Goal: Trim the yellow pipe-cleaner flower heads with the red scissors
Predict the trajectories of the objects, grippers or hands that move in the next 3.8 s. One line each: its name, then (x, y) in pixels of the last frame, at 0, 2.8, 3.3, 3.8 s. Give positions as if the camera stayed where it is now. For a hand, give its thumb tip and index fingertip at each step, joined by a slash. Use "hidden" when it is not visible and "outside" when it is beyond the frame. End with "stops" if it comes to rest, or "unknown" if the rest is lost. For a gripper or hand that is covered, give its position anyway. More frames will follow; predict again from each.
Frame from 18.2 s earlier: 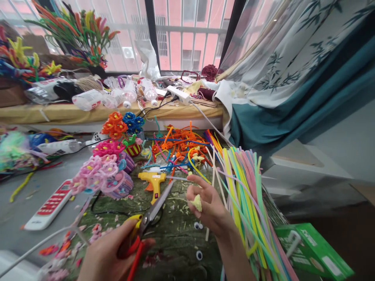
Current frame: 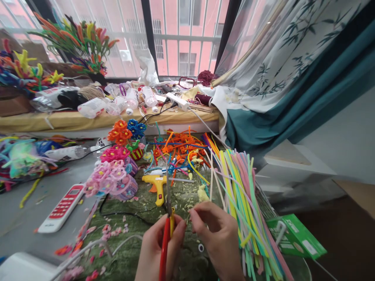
red and yellow handled scissors: (169, 212) hidden hidden (158, 211)
right hand: (191, 212)/(190, 221) (188, 217)/(183, 224) (188, 215)/(185, 221) (182, 214)/(181, 222)

